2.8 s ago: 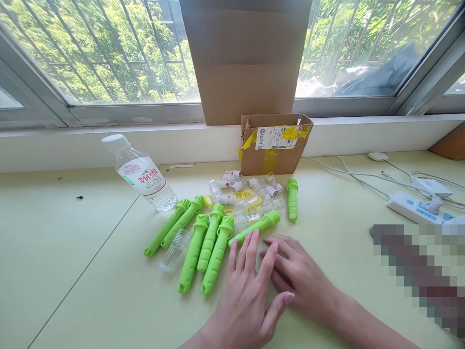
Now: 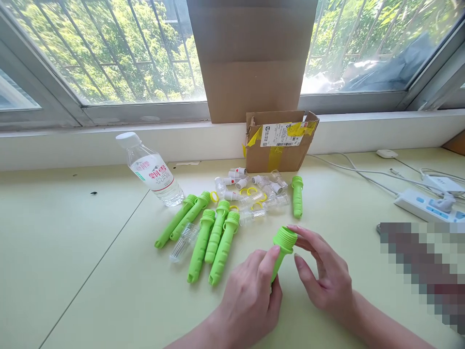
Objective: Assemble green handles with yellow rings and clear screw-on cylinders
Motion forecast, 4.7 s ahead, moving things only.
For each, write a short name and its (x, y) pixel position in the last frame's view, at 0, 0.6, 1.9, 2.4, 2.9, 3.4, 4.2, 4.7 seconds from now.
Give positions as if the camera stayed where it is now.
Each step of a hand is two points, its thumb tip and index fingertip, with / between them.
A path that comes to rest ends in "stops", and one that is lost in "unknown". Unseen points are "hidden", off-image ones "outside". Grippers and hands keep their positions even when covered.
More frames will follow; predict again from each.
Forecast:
green plastic handle: (279, 254) (273, 259) (273, 258) (274, 256) (257, 241) (267, 244) (272, 246) (272, 247)
yellow ring: (258, 206) (258, 206) (258, 206) (261, 207) (265, 208) (284, 224) (291, 232) (288, 230)
left hand: (269, 277)/(279, 250) (265, 273)/(270, 245) (267, 273)/(272, 245) (269, 272)/(272, 242) (262, 253)/(254, 226) (268, 254)/(268, 228) (267, 257)/(274, 233) (267, 257)/(274, 233)
right hand: (299, 258)/(300, 231) (294, 242)/(284, 223) (268, 228)/(257, 201) (265, 220)/(254, 205) (273, 212)/(260, 202) (294, 229)/(288, 210) (288, 233)/(280, 223) (285, 236)/(281, 225)

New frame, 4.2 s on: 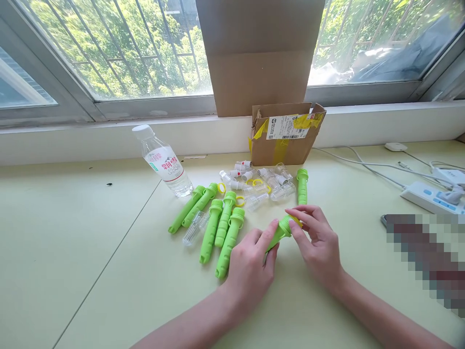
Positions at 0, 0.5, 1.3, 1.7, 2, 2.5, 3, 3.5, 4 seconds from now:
left hand: (271, 245)/(278, 223) (271, 245)/(278, 223) (272, 245)/(280, 223) (274, 245)/(275, 225) (275, 245)/(272, 232) (279, 246)/(271, 231) (281, 245)/(270, 231) (283, 243)/(274, 234) (283, 242)/(274, 234)
right hand: (292, 223)/(285, 213) (289, 226)/(285, 215) (291, 228)/(296, 231) (290, 230)/(298, 232) (289, 229)/(298, 230) stops

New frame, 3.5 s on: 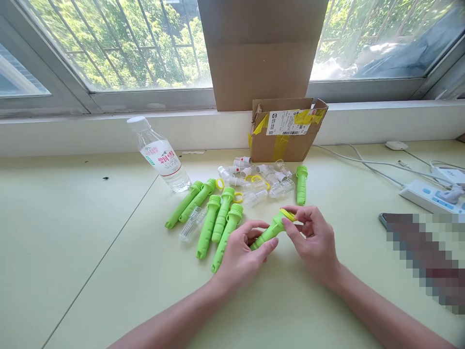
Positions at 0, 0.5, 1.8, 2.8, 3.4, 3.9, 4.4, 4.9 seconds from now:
right hand: (284, 222)/(296, 223) (284, 220)/(296, 223) (277, 228)/(294, 223) (281, 222)/(300, 220) stops

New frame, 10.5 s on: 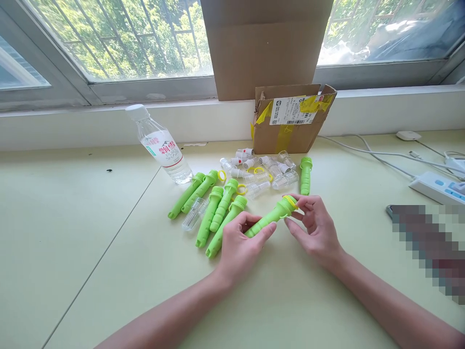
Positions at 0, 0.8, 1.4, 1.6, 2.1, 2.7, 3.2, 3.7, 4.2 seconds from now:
left hand: (275, 226)/(264, 227) (275, 222)/(268, 229) (274, 229)/(266, 223) (273, 226)/(264, 225) (272, 225)/(267, 226) (270, 220)/(263, 236) (283, 233)/(268, 231) (279, 227)/(270, 244) (272, 231)/(266, 228)

